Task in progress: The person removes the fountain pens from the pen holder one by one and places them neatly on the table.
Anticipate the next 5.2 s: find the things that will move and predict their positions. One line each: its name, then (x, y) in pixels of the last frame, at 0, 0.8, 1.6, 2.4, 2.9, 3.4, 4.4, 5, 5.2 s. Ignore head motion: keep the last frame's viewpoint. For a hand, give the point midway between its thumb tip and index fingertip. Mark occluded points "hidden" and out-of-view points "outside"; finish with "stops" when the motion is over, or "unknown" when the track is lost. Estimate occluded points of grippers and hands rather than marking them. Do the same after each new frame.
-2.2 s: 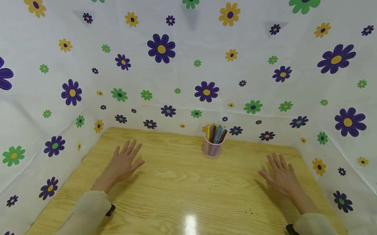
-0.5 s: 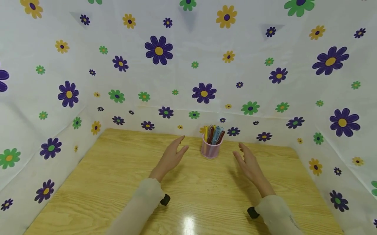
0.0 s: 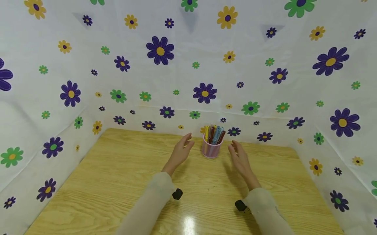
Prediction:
pink pen holder: (211, 149) (211, 150) (211, 152) (210, 158) (209, 161) (208, 164) (201, 173) (196, 179) (195, 181)
dark red fountain pen: (219, 141) (219, 141) (218, 143) (217, 150) (216, 152) (215, 155) (209, 164) (205, 168) (203, 171)
left hand: (193, 136) (202, 135) (205, 139) (205, 143) (203, 144) (202, 146) (196, 154) (191, 160) (189, 162)
right hand: (231, 142) (223, 137) (221, 139) (220, 143) (220, 146) (219, 148) (213, 156) (209, 161) (207, 163)

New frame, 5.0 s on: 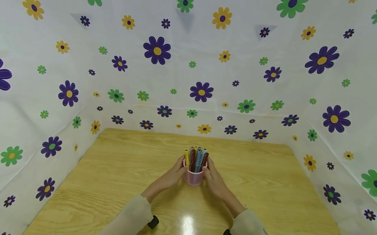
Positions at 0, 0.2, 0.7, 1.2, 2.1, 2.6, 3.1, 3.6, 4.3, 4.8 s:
pink pen holder: (194, 176) (192, 178) (188, 183) stops
dark red fountain pen: (203, 166) (201, 168) (197, 172) (197, 172) (196, 172) (199, 167) (210, 157) (220, 155) (223, 158) (222, 163)
left hand: (188, 158) (187, 159) (182, 164) (183, 164) unknown
right hand: (206, 158) (204, 160) (199, 165) (197, 166) (198, 164) (204, 157) (216, 148) (225, 144) (227, 147) (227, 151)

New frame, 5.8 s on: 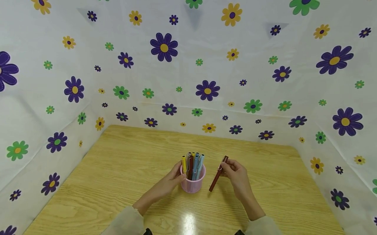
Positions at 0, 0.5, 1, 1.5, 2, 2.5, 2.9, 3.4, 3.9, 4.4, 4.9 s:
dark red fountain pen: (219, 174) (216, 179) (212, 183) (211, 186) (211, 187) (208, 188) stops
right hand: (222, 162) (218, 165) (215, 169) (212, 171) (211, 172) (212, 172) (212, 164) (207, 157) (203, 157) (201, 160) (203, 158)

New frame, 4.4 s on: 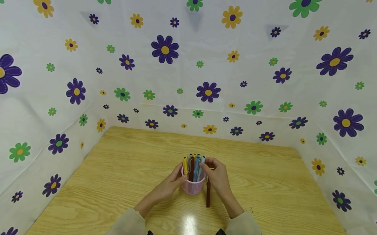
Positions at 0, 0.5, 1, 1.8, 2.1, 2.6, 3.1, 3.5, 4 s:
pale blue fountain pen: (200, 171) (202, 170) (207, 164) (220, 159) (224, 161) (228, 164) (235, 167) (239, 169) (240, 172)
right hand: (202, 161) (204, 159) (211, 155) (227, 147) (231, 147) (234, 150) (240, 152) (243, 154) (243, 157)

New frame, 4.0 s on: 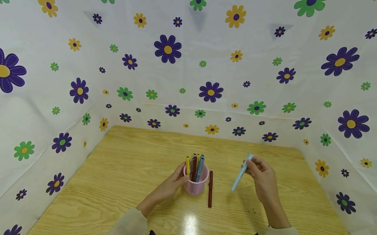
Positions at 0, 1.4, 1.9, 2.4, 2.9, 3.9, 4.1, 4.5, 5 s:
pale blue fountain pen: (242, 172) (225, 186) (223, 188) (222, 190) (220, 191) (217, 192) stops
right hand: (245, 158) (227, 170) (225, 172) (223, 173) (222, 173) (221, 170) (220, 166) (215, 161) (207, 161)

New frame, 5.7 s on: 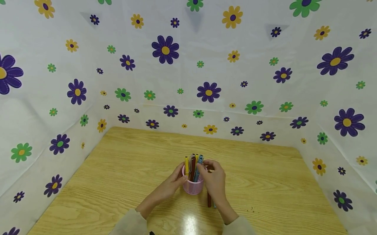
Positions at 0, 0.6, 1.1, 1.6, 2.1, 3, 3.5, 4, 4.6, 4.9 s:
steel blue fountain pen: (199, 170) (198, 170) (203, 168) (207, 165) (208, 164) (217, 161) (228, 160) (238, 164) (247, 167) (247, 169)
right hand: (200, 162) (201, 163) (208, 158) (213, 155) (215, 155) (225, 151) (236, 150) (245, 152) (254, 155) (254, 157)

